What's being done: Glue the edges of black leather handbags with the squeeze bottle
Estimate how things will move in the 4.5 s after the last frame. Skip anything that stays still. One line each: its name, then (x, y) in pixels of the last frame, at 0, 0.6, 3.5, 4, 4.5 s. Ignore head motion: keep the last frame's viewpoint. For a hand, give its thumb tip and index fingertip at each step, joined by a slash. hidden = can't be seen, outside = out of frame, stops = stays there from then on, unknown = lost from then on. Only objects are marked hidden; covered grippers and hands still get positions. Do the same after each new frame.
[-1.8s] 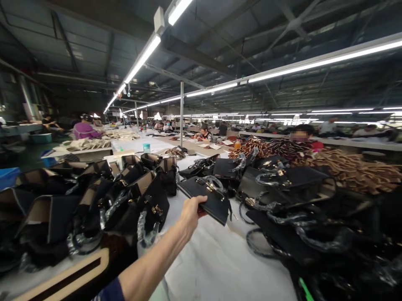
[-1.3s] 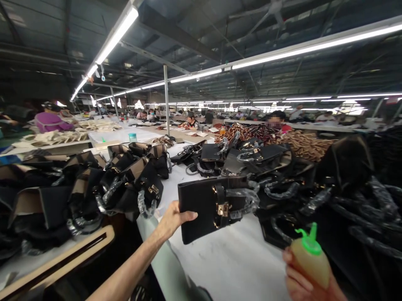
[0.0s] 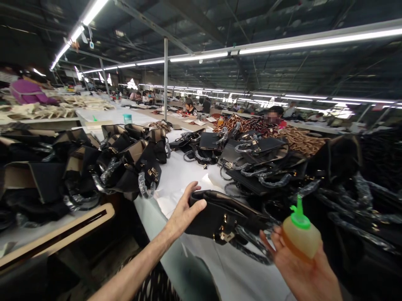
black leather handbag: (220, 218) (220, 221) (218, 228) (216, 226) (216, 224)
glue squeeze bottle with green nozzle: (300, 237) (287, 216) (276, 209) (275, 208) (272, 207)
left hand: (205, 199)/(198, 185) (209, 215)/(222, 205) unknown
right hand: (320, 237)/(292, 224) (304, 214)/(283, 208) (289, 208)/(266, 202) (290, 208)/(268, 202) (286, 206)/(265, 202)

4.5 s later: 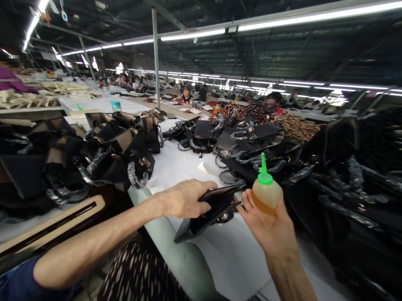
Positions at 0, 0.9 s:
glue squeeze bottle with green nozzle: (266, 193) (314, 198)
left hand: (207, 205)/(216, 194) (195, 188)/(205, 172)
right hand: (280, 191)/(259, 189) (319, 192)/(295, 185)

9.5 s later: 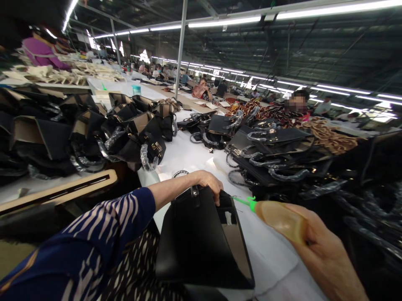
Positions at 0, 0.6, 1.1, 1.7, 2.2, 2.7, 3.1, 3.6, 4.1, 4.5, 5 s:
black leather handbag: hidden hidden (202, 243) (202, 244) (202, 244) (202, 244) (202, 245) (203, 245) (202, 243) (203, 243) (204, 233)
glue squeeze bottle with green nozzle: (279, 218) (279, 220) (285, 229) (285, 230) (286, 231) (292, 241) (294, 248) (301, 261) (311, 284) outside (317, 289)
right hand: (278, 227)/(280, 208) (278, 229)/(280, 209) (281, 235)/(283, 218) (281, 235)/(283, 220) (285, 238)/(287, 222) (291, 250)/(291, 231) (291, 257)/(289, 235) (302, 273)/(296, 250) (314, 292)/(303, 271) outside/(308, 283) (323, 296)/(311, 270)

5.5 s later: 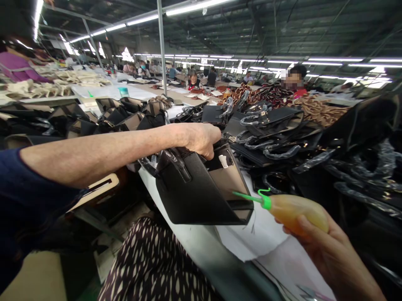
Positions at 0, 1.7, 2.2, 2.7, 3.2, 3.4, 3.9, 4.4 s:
black leather handbag: (201, 186) (194, 197) (194, 189) (191, 191) (186, 205) (185, 208) (183, 214) (182, 217)
glue squeeze bottle with green nozzle: (295, 212) (259, 217) (258, 216) (256, 221) (256, 221) (255, 221) (256, 225) (257, 233)
left hand: (206, 157)/(205, 153) (219, 183)/(218, 187) (215, 175)/(213, 176) (216, 174)/(213, 176) (211, 183)/(210, 187) (209, 185)/(208, 189) (207, 188)/(206, 192) (208, 190)/(205, 194)
right hand: (296, 215)/(287, 202) (261, 218)/(263, 211) (258, 218)/(262, 210) (256, 227)/(260, 214) (256, 224)/(262, 214) (255, 224)/(261, 215) (256, 227)/(261, 219) (257, 234)/(261, 226)

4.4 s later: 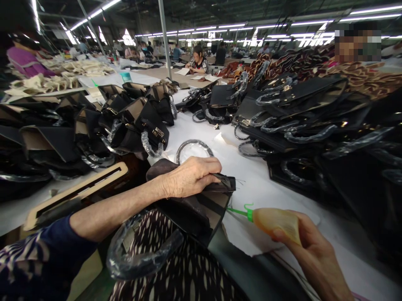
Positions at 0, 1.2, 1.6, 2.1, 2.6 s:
black leather handbag: (192, 207) (188, 216) (184, 223) (183, 227) (182, 229)
glue squeeze bottle with green nozzle: (275, 224) (275, 228) (279, 230) (274, 231) (274, 236)
left hand: (219, 179)/(217, 183) (214, 188)/(210, 193) (210, 195)/(206, 202) (205, 199)/(204, 206) (204, 201)/(203, 207)
right hand: (276, 226)/(280, 216) (276, 230)/(280, 222) (279, 228)/(282, 226) (274, 231)/(278, 226) (275, 237)/(277, 230)

